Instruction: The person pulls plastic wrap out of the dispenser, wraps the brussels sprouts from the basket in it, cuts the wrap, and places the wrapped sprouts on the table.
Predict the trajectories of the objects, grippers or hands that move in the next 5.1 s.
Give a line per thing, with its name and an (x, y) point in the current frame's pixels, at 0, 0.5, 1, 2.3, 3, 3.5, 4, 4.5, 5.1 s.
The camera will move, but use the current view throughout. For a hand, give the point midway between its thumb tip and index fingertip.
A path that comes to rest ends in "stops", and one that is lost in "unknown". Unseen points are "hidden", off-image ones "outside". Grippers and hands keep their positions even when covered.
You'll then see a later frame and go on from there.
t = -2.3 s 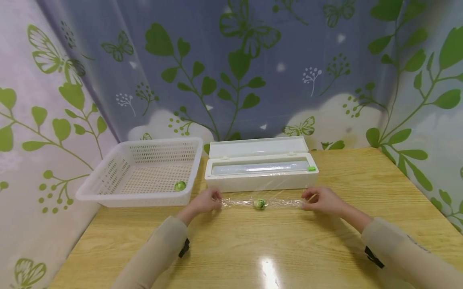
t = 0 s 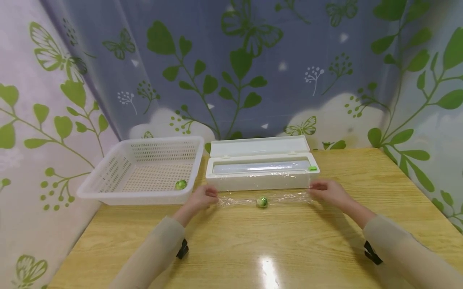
green slide cutter of the dispenser: (313, 169) (313, 169) (313, 169) (313, 169) (313, 169) (314, 168) (314, 169) (311, 169) (298, 169)
left hand: (219, 194) (222, 194) (247, 183) (285, 164) (300, 163) (311, 166) (312, 168) (307, 168) (297, 169)
right hand: (305, 186) (319, 170) (308, 164) (304, 166) stops

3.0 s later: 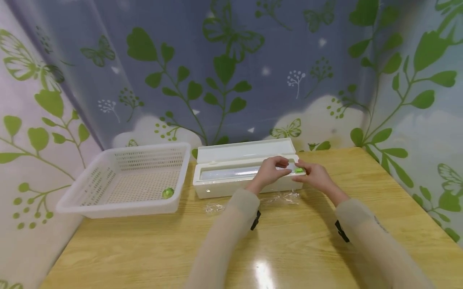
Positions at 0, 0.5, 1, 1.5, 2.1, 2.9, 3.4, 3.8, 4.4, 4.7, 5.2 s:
green slide cutter of the dispenser: (299, 170) (300, 170) (300, 170) (297, 171) (285, 171) (278, 173) (269, 174) (264, 173) (264, 174) (263, 174) (256, 174)
left hand: (287, 165) (298, 168) (298, 170) (294, 170) (284, 171) (277, 172) (267, 173) (264, 173) (264, 172) (263, 173) (256, 173)

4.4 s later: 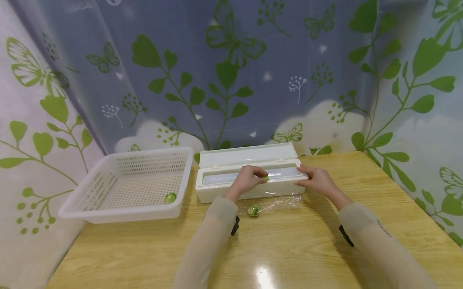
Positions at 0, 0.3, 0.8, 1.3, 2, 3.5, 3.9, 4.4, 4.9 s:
green slide cutter of the dispenser: (266, 178) (265, 178) (258, 179) (256, 180) (251, 180) (223, 183) (219, 183) (209, 184) (203, 185)
left hand: (266, 177) (265, 177) (258, 178) (256, 178) (250, 179) (224, 182) (219, 183) (209, 183) (203, 183)

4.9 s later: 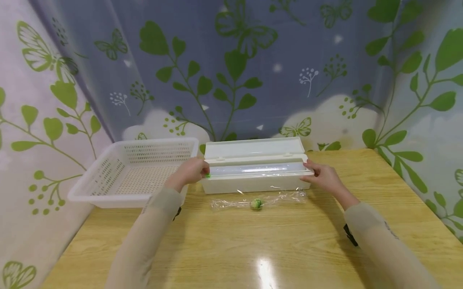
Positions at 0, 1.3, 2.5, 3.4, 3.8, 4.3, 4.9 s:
left hand: (208, 174) (224, 170) (226, 204) (222, 202) (223, 204) (220, 200) (229, 211)

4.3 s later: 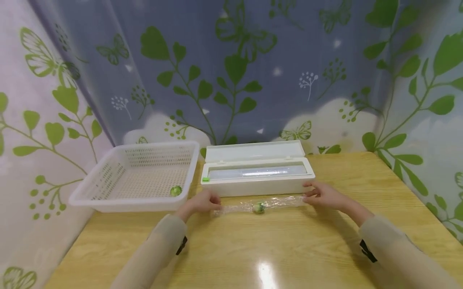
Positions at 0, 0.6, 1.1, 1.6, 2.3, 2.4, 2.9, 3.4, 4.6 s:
brussels sprout: (259, 208) (259, 209) (260, 219) (262, 219) (260, 220) (260, 220) (257, 218) stops
sheet of clear plastic wrap: (261, 206) (262, 207) (261, 216) (261, 216) (260, 225) (259, 228) (260, 222) (254, 215) (254, 214)
left hand: (221, 203) (230, 215) (242, 239) (262, 246) (254, 217) (256, 218) (256, 218) (253, 212) (258, 216)
right hand: (299, 191) (293, 185) (271, 172) (255, 169) (258, 194) (262, 205) (271, 218) (261, 219) (258, 216)

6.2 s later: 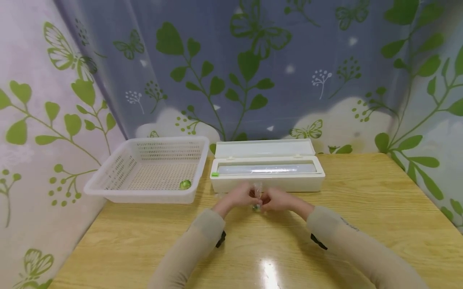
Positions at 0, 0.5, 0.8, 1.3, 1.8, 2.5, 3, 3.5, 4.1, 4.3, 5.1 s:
sheet of clear plastic wrap: (258, 201) (257, 200) (256, 199) (254, 209) (251, 214) (252, 218) (253, 218) (254, 216) (256, 217) (256, 216) (268, 214)

